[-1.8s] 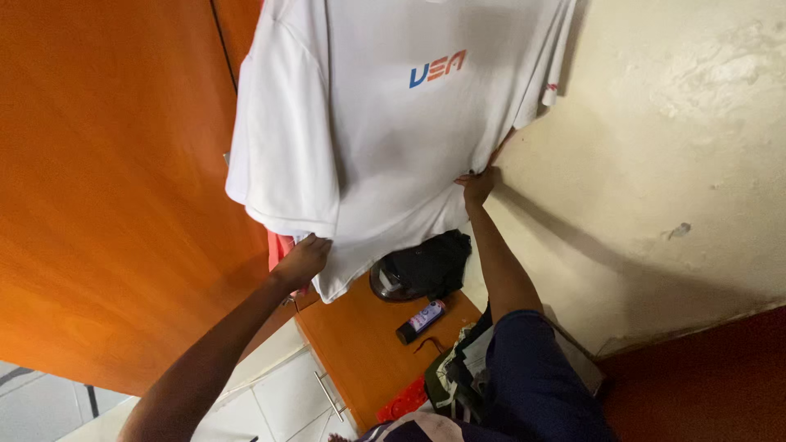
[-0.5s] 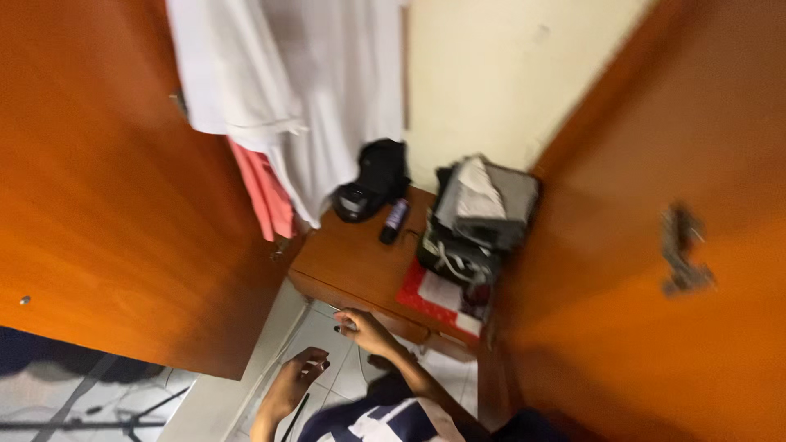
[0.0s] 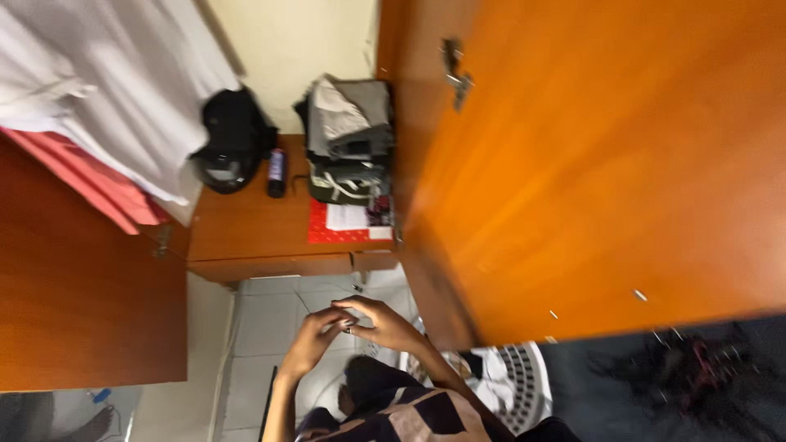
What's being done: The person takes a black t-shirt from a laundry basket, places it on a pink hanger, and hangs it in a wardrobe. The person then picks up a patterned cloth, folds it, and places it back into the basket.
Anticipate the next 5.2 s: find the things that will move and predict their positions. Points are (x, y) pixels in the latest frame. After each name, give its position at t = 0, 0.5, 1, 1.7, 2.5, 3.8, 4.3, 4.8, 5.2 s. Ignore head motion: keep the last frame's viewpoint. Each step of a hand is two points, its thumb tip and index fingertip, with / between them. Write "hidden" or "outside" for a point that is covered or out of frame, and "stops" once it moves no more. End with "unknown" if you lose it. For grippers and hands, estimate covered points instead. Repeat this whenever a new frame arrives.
black t-shirt with cartoon print: hidden (456, 337) (456, 337) (456, 337) (453, 325) (508, 384) (552, 349) (638, 367) (591, 389)
left hand: (348, 324)/(351, 320) (484, 392)/(490, 386) outside (565, 392)/(568, 390) (498, 316)/(488, 299) (495, 344)/(497, 344) (606, 388)/(596, 367) (648, 386)/(641, 359) (630, 372)/(631, 363)
right hand: (351, 330)/(336, 304) (488, 398)/(476, 370) outside (608, 390)/(594, 380) (541, 352)/(530, 355) (566, 382)/(554, 378) (641, 332)/(629, 298) (777, 338)/outside outside

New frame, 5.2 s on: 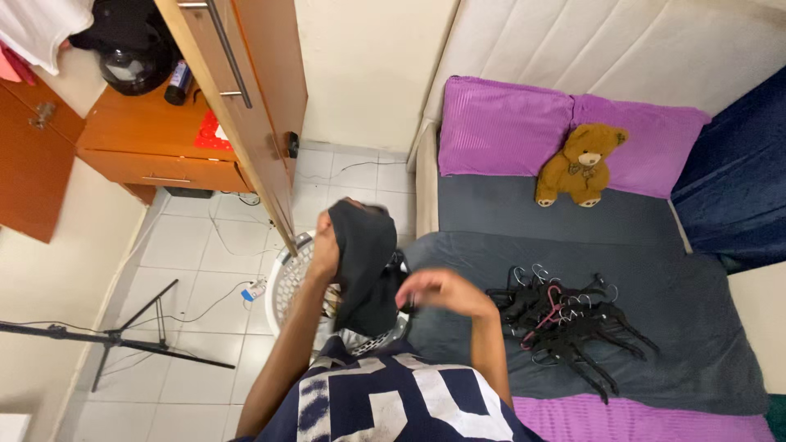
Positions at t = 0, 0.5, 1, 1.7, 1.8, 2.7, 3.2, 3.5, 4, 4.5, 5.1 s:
black t-shirt with cartoon print: (366, 270) (363, 276) (385, 288) (544, 287) (555, 308) (520, 310) (520, 310) (520, 310) (565, 294) (437, 266) (327, 268)
pink plastic hanger: (545, 319) (545, 319) (545, 319) (545, 319) (545, 319) (551, 307) (560, 316) (551, 294) (670, 287) (540, 217) (415, 204)
left hand: (337, 213)/(349, 212) (352, 242)/(350, 248) (371, 224)/(372, 214) (573, 316)/(538, 311) (582, 324)/(556, 313) (586, 296)/(591, 285) (577, 327)/(564, 316) (584, 335)/(586, 325) (577, 272)/(575, 267) (451, 215)/(451, 209) (309, 240)/(313, 214)
right hand: (415, 294)/(407, 286) (437, 231)/(434, 226) (405, 300)/(423, 300) (613, 314)/(611, 309) (604, 315)/(603, 310) (561, 298)/(578, 293) (561, 328)/(576, 324) (589, 348)/(595, 337) outside (692, 241)/(678, 232) (407, 209)/(397, 154)

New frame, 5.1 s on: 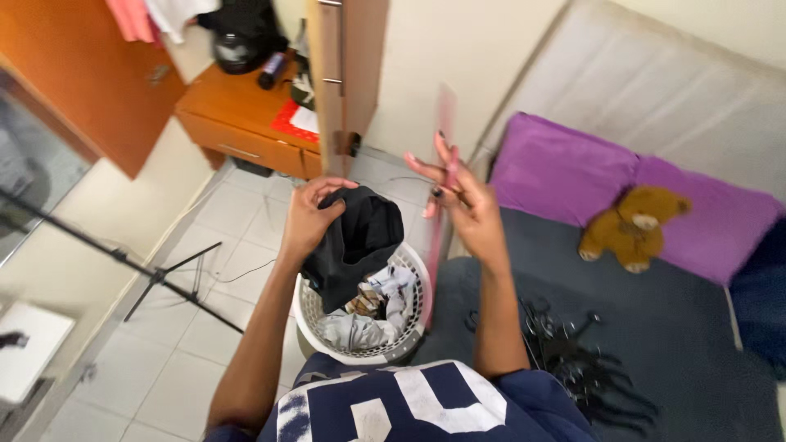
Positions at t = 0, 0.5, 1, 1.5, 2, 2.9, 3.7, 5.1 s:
black t-shirt with cartoon print: (352, 243) (366, 250) (330, 237) (245, 239) (224, 248) (251, 315) (390, 392) (257, 249)
pink plastic hanger: (442, 203) (426, 249) (433, 220) (388, 222) (336, 250) (328, 369) (302, 266) (473, 369)
left hand: (345, 207)/(354, 186) (367, 263)/(354, 240) (296, 207)/(289, 188) (190, 173)/(168, 157) (135, 180)/(150, 158) (236, 258)/(232, 258) outside (148, 157)/(159, 153)
right hand: (431, 190)/(434, 144) (400, 175)/(395, 162) (398, 167)/(395, 143) (324, 175)/(328, 161) (340, 197)/(338, 188) (318, 303)/(335, 306) (378, 290)/(363, 277) (436, 281)/(441, 283)

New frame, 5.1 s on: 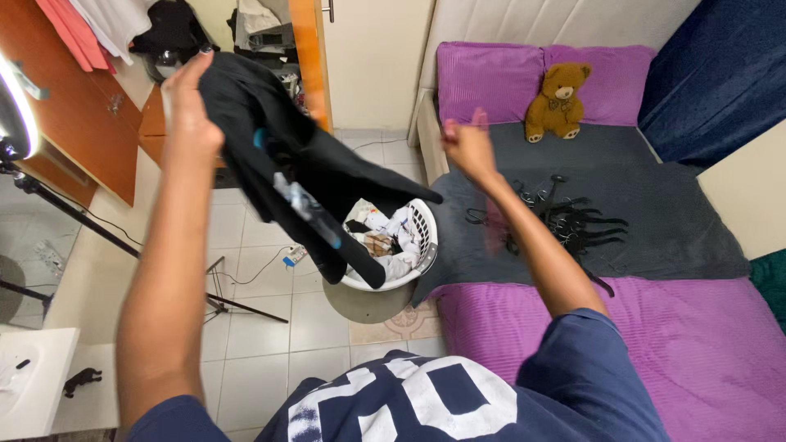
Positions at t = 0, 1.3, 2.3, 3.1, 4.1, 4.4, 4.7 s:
black t-shirt with cartoon print: (295, 166) (353, 210) (318, 247) (318, 220) (332, 239) (326, 244) (330, 255)
pink plastic hanger: (489, 190) (456, 223) (480, 109) (427, 77) (425, 153) (417, 155) (387, 147)
left hand: (224, 60)/(227, 61) (330, 146)/(317, 147) (321, 166)/(320, 177) (309, 141)/(316, 146) (314, 170)/(317, 179) (322, 189)/(323, 193) (329, 194)/(328, 199)
right hand: (441, 141)/(444, 145) (424, 177)/(420, 167) (505, 128)/(512, 118) (511, 104)/(512, 89) (459, 132)/(465, 128) (465, 134)/(474, 128) (455, 147)/(467, 142)

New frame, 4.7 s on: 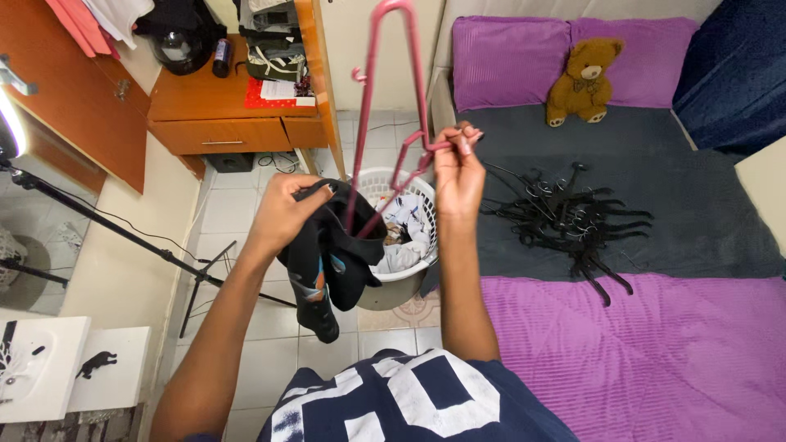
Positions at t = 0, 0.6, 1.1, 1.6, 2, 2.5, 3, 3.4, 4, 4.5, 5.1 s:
black t-shirt with cartoon print: (329, 255) (326, 241) (332, 239) (374, 269) (371, 262) (380, 250) (363, 241) (347, 251) (359, 233) (368, 218) (363, 226)
pink plastic hanger: (391, 135) (351, 171) (363, 213) (375, 222) (391, 195) (398, 192) (358, 181) (353, 187) (351, 175) (396, 129) (342, 171)
left hand: (328, 191)/(327, 195) (280, 170)/(291, 172) (257, 183)/(256, 192) (327, 224)/(332, 215) (302, 219)/(308, 198) (317, 220)/(313, 215) (338, 186)/(340, 178) (323, 199)/(320, 190) (320, 219)/(308, 179) (242, 188)/(247, 182) (305, 202)/(304, 193)
right hand: (465, 135)/(478, 130) (434, 159)/(438, 159) (397, 193)/(397, 194) (376, 190)/(372, 198) (416, 150)/(408, 158) (409, 146)/(401, 157) (365, 174)/(350, 131) (424, 168)/(413, 157) (398, 155)/(399, 147) (440, 119)/(446, 106) (386, 146)/(381, 134)

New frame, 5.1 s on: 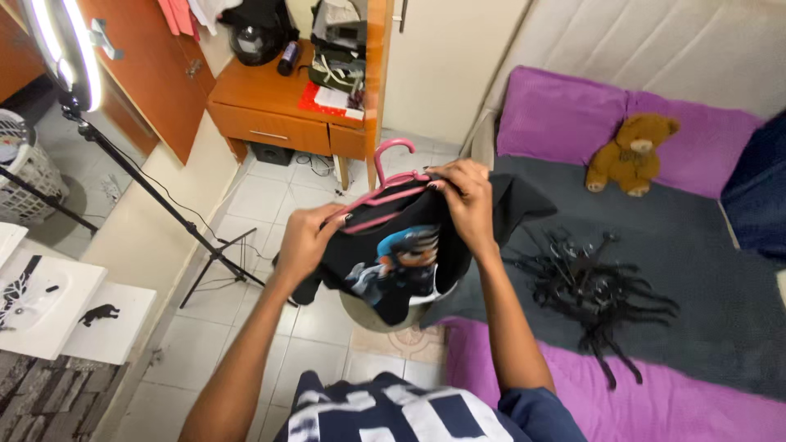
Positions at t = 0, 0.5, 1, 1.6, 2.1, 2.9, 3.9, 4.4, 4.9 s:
black t-shirt with cartoon print: (393, 252) (319, 245) (260, 131) (245, 21) outside outside outside outside outside
pink plastic hanger: (387, 196) (327, 172) (266, 59) outside outside outside hidden hidden outside
left hand: (346, 217)/(347, 208) (294, 204)/(287, 192) (224, 111)/(214, 110) outside outside outside unknown
right hand: (433, 183)/(431, 172) (365, 157)/(359, 147) (298, 49)/(291, 35) outside outside outside outside outside outside

